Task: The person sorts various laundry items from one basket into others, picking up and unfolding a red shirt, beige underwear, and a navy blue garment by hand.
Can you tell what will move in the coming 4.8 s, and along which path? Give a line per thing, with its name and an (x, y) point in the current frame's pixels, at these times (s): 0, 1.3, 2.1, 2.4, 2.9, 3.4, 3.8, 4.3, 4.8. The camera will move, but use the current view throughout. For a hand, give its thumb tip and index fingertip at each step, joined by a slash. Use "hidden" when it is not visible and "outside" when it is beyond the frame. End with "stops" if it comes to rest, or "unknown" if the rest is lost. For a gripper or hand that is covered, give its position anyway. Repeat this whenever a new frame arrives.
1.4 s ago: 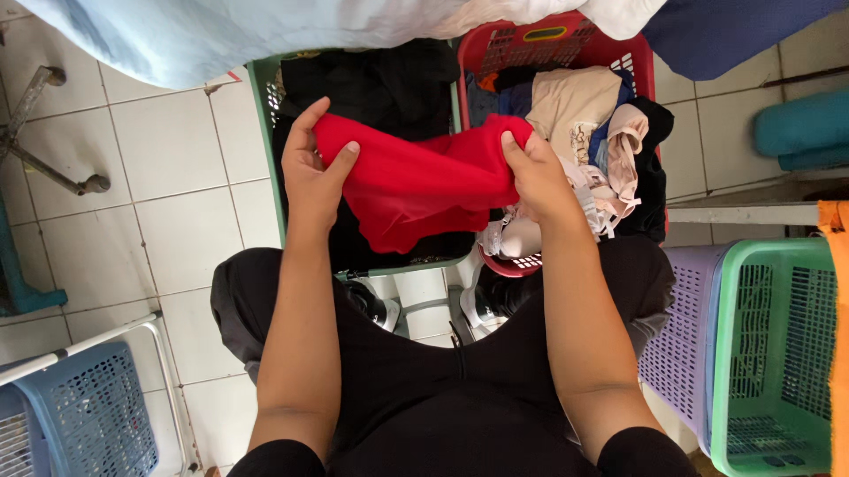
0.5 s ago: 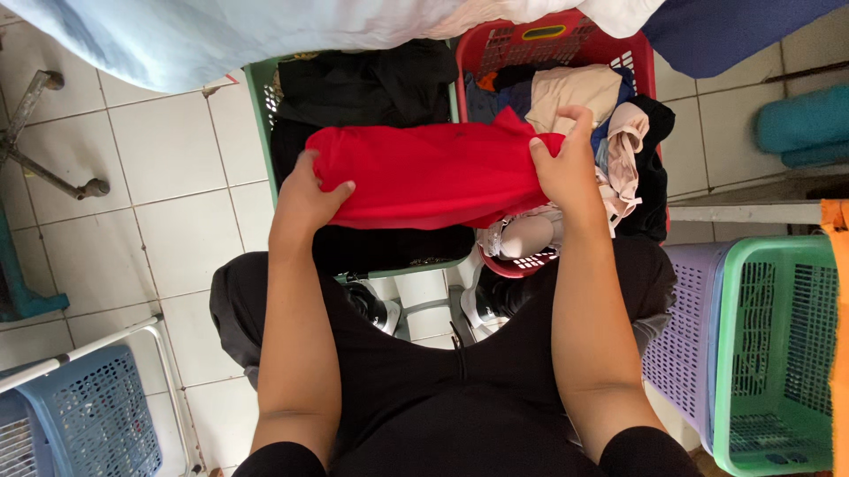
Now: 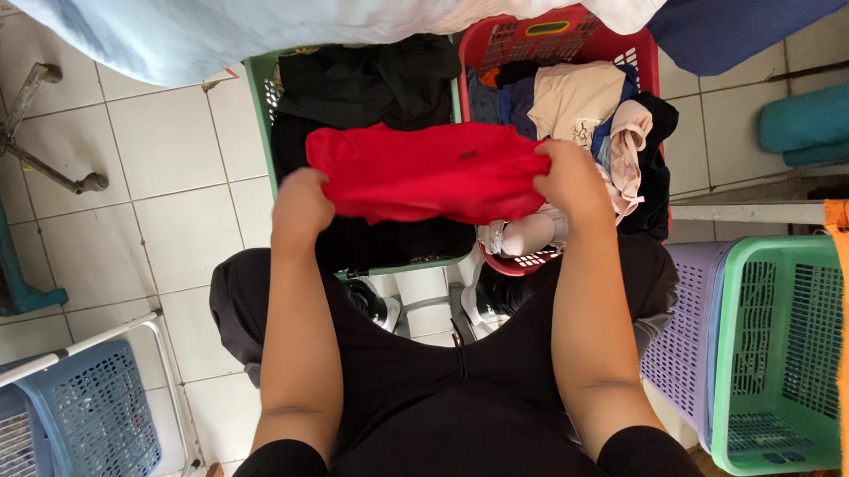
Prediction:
red shirt: (427, 172) (434, 139) (482, 170) (443, 158) (321, 124) (390, 143) (397, 143) stops
left hand: (325, 203)/(327, 180) (343, 149)/(355, 153) (446, 259)/(438, 241) (434, 266)/(438, 252) (417, 258)/(416, 246) (445, 250)/(456, 234) (420, 207)/(401, 216) (378, 231)/(375, 231) (402, 240)/(358, 187)
right hand: (537, 176)/(533, 150) (553, 107)/(536, 109) (521, 95)/(558, 91) (444, 84)/(466, 62) (283, 55)/(281, 16) (432, 85)/(439, 60) (436, 122)/(462, 108) (467, 72)/(470, 68) (418, 137)/(454, 95)

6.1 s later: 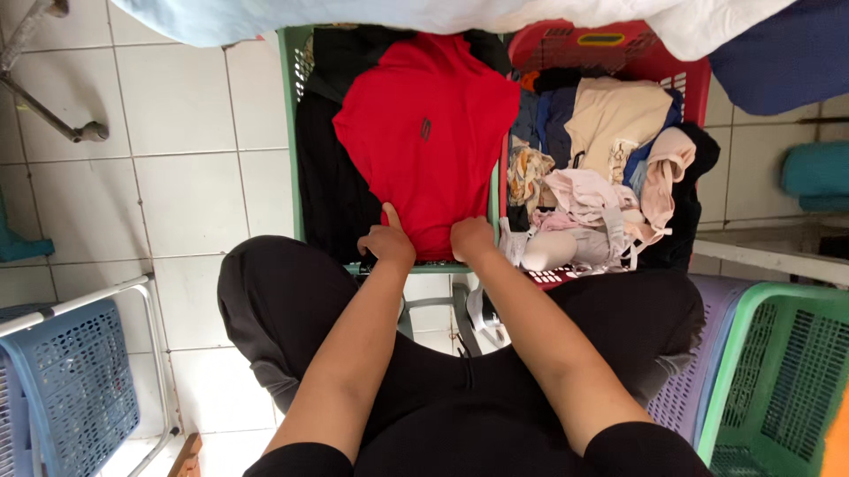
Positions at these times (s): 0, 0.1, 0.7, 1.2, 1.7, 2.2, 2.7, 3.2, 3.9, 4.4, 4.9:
left hand: (400, 259)/(384, 205) (401, 257)/(382, 206) (401, 183)/(365, 158) (399, 189)/(362, 165) (386, 177)/(374, 181) (406, 172)/(381, 174) (399, 201)/(352, 189) (423, 248)/(411, 239) (437, 274)/(417, 237) (438, 189)/(434, 133) (450, 209)/(441, 151)
right hand: (461, 245)/(462, 241) (461, 248)/(463, 239) (471, 111)/(480, 73) (454, 70)/(464, 68) (445, 146)/(476, 116) (432, 225)/(464, 196) (440, 230)/(463, 209) (441, 256)/(452, 244) (457, 209)/(466, 213) (473, 113)/(490, 91) (464, 94)/(496, 55)

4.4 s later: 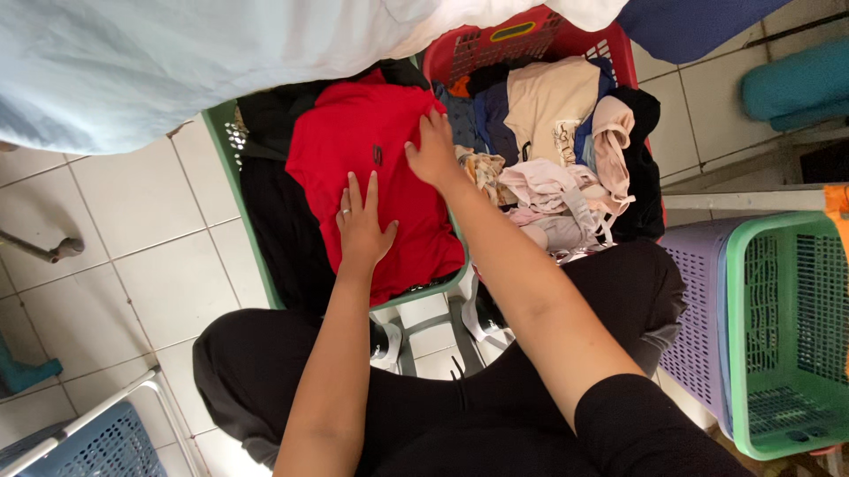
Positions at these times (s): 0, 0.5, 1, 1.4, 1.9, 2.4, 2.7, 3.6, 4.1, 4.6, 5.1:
red shirt: (377, 179) (370, 178) (365, 175) (371, 180) (371, 181) (373, 197) stops
beige printed shirt: (550, 103) (550, 103) (550, 103) (550, 103) (550, 103) (550, 103) (550, 103) (557, 94) (586, 119) (595, 168) (502, 219)
left hand: (392, 223)/(372, 171) (413, 237)/(387, 184) (416, 223)/(382, 192) (392, 224)/(374, 192) (408, 242)/(386, 208) (478, 233)/(467, 195) (518, 233)/(508, 199) (527, 213)/(513, 195) (633, 180)/(569, 118) (618, 180)/(622, 153) (505, 224)/(518, 202)
right hand: (407, 140)/(419, 114) (392, 125)/(408, 82) (386, 141)/(389, 102) (400, 219)/(410, 187) (406, 274)/(420, 234) (492, 167)/(500, 168) (509, 159)/(521, 140) (556, 133)/(549, 129) (638, 137)/(647, 130) (666, 166)/(670, 111) (512, 244)/(538, 176)

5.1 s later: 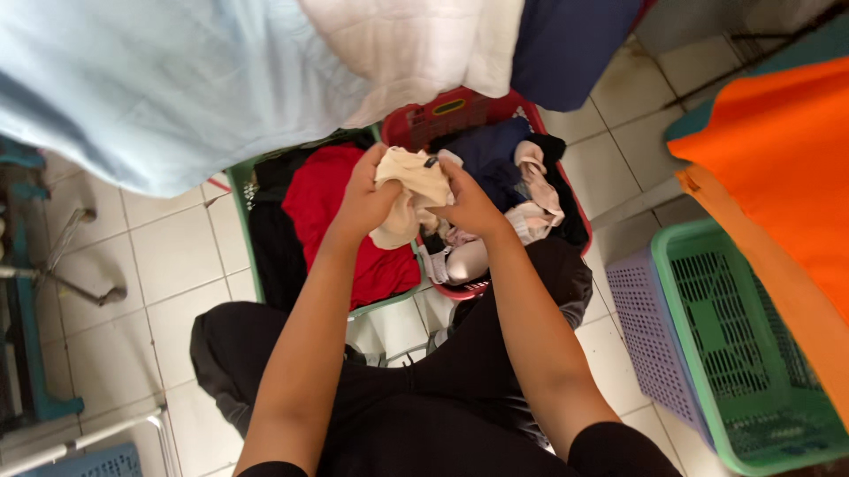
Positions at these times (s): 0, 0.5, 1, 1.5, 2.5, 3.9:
beige printed shirt: (409, 192) (350, 214) (358, 217) (353, 236) (340, 228) (340, 231)
left hand: (396, 181)/(401, 164) (334, 252)/(308, 212) (310, 230)/(298, 228) (307, 225)/(297, 233) (303, 211)/(292, 234) (331, 216)/(308, 228)
right hand: (417, 210)/(424, 157) (391, 201)/(399, 193) (387, 212)/(391, 204) (408, 197)/(401, 207) (372, 204)/(368, 205) (342, 220)/(344, 210)

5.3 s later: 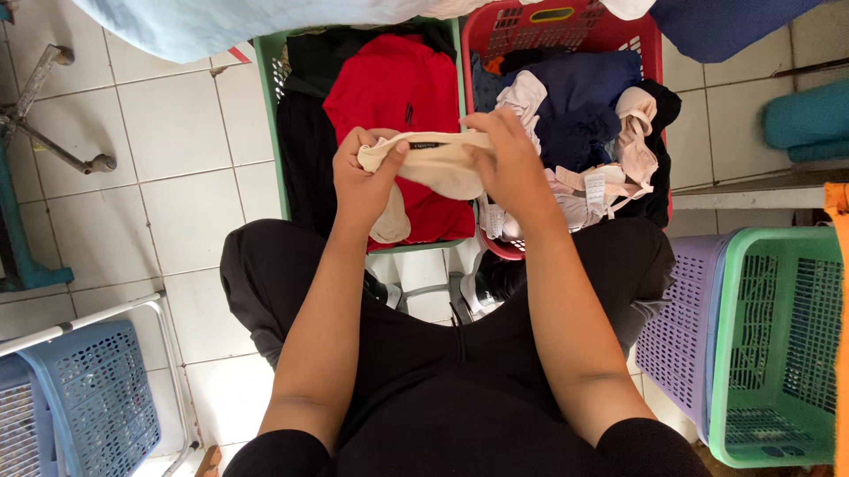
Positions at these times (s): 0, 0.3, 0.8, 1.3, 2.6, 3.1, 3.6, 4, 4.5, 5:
beige printed shirt: (427, 166) (438, 140) (436, 163) (437, 167) (486, 160) (474, 157) (476, 180) (456, 171) (433, 171) (441, 193)
left hand: (405, 142)/(375, 161) (387, 136)/(364, 155) (392, 147)/(385, 151) (377, 153)/(383, 150) (447, 105)/(458, 103) (426, 108)/(420, 115) (473, 145)/(463, 135) (435, 148)/(420, 149) (391, 152)/(368, 159) (394, 185)/(348, 169)
right hand: (469, 149)/(463, 122) (535, 131)/(531, 102) (534, 141)/(516, 117) (509, 132)/(501, 127) (525, 137)/(522, 129) (564, 122)/(558, 118) (487, 197)/(515, 120) (469, 184)/(491, 161) (553, 142)/(549, 142) (509, 165)/(538, 145)

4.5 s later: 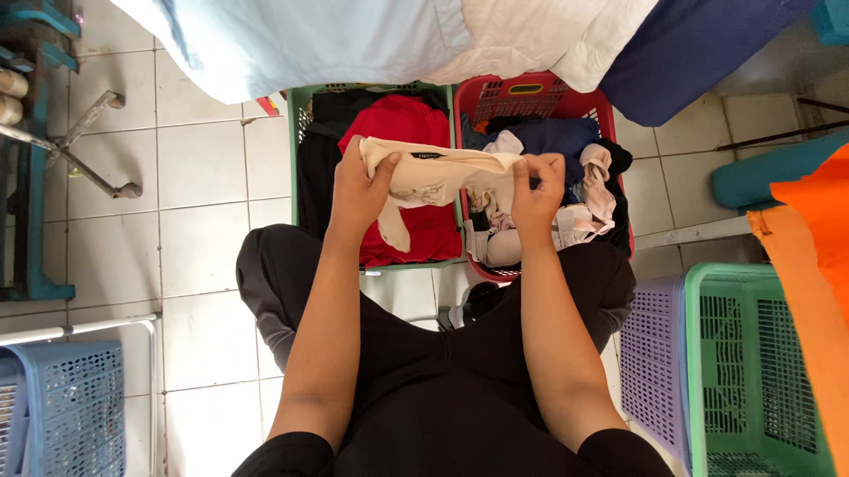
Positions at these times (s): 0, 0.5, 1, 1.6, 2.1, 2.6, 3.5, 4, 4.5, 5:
beige printed shirt: (427, 175) (433, 197) (430, 188) (406, 204) (418, 180) (430, 177) (421, 165) stops
left hand: (395, 153)/(376, 160) (395, 189)/(359, 173) (371, 165)/(378, 165) (391, 164)/(387, 176) (401, 163)/(378, 161) (408, 164)/(406, 169) (360, 150)/(367, 154) (365, 150)/(370, 155) stops
right hand: (521, 158)/(518, 159) (488, 176)/(511, 163) (509, 168)/(504, 175) (422, 194)/(429, 168) (445, 164)/(450, 179) (450, 178)/(465, 189) (477, 167)/(493, 181) (477, 167)/(492, 180) (475, 168)/(492, 182) (470, 168)/(488, 182)

